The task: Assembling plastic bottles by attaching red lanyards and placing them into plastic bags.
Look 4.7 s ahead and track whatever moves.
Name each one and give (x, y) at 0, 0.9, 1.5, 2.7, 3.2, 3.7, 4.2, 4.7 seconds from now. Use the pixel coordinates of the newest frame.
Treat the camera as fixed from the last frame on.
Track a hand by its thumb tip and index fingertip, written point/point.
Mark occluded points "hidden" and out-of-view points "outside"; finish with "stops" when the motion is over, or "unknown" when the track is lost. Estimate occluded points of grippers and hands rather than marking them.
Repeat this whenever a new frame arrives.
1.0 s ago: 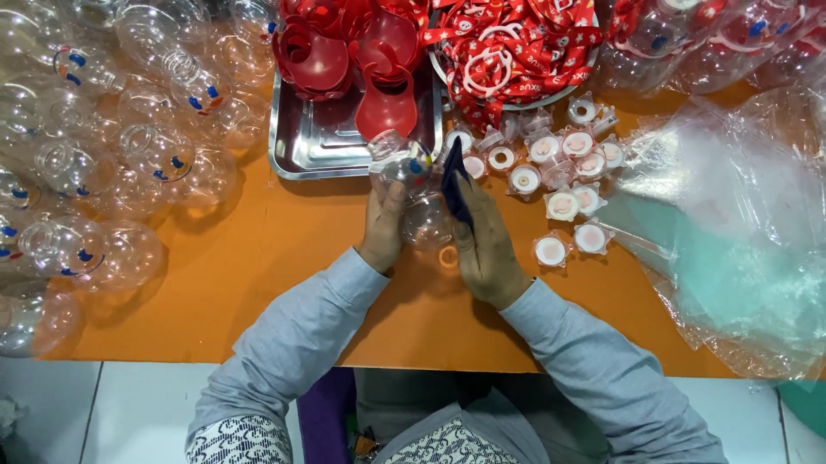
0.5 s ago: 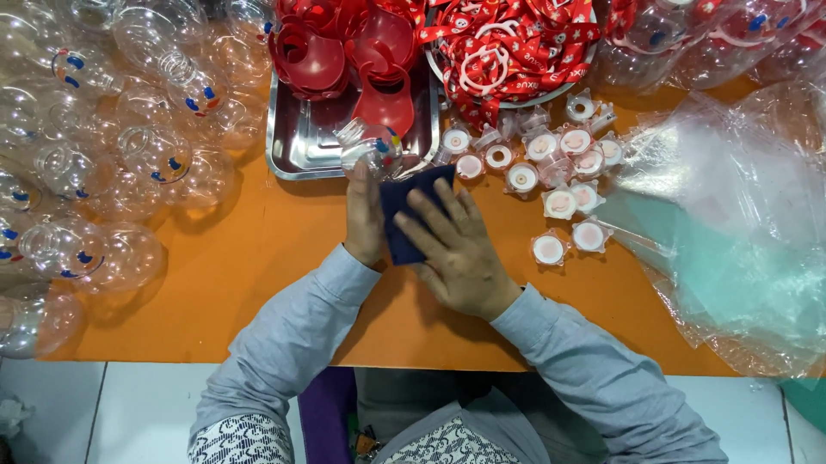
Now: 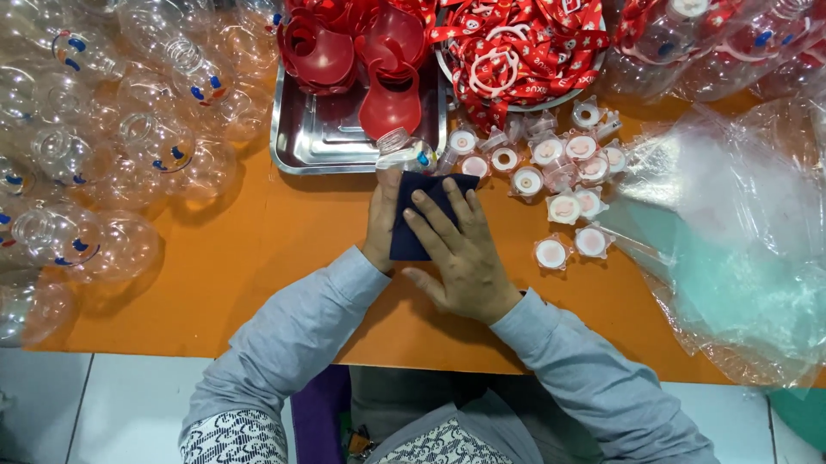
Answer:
clear snowman-shaped plastic bottle: (410, 183) (407, 181) (418, 202) (434, 212) (430, 213) (443, 221) (450, 198) (426, 205)
dark blue cloth: (429, 215) (427, 212) (466, 220) (478, 205) (471, 202) (468, 227) (491, 199) (455, 199)
left hand: (392, 170)/(430, 167) (396, 181)/(447, 168) (420, 224)/(407, 161) (436, 203)/(430, 165) (428, 189)/(428, 162) (442, 231)/(429, 168) (454, 221)/(394, 157) (440, 206)/(417, 160)
right hand: (399, 270)/(404, 209) (401, 266)/(402, 210) (455, 203)/(448, 223) (451, 228)/(460, 192) (479, 214)/(459, 197) (506, 184)/(447, 193) (510, 183)/(475, 182) (452, 248)/(453, 198)

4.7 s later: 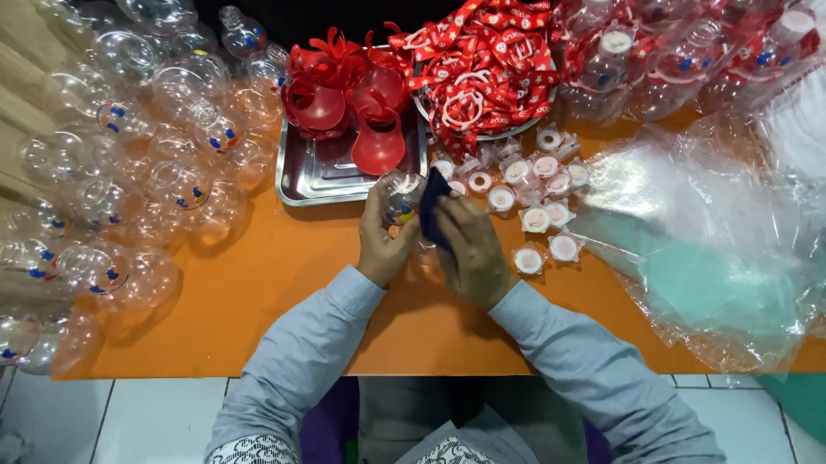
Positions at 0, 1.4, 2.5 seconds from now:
dark blue cloth: (435, 209) (433, 228) (444, 218)
left hand: (423, 216)/(402, 179) (401, 196)/(414, 185) (402, 195)/(416, 180)
right hand: (436, 251)/(434, 209) (427, 263)/(412, 233) (442, 252)/(430, 216)

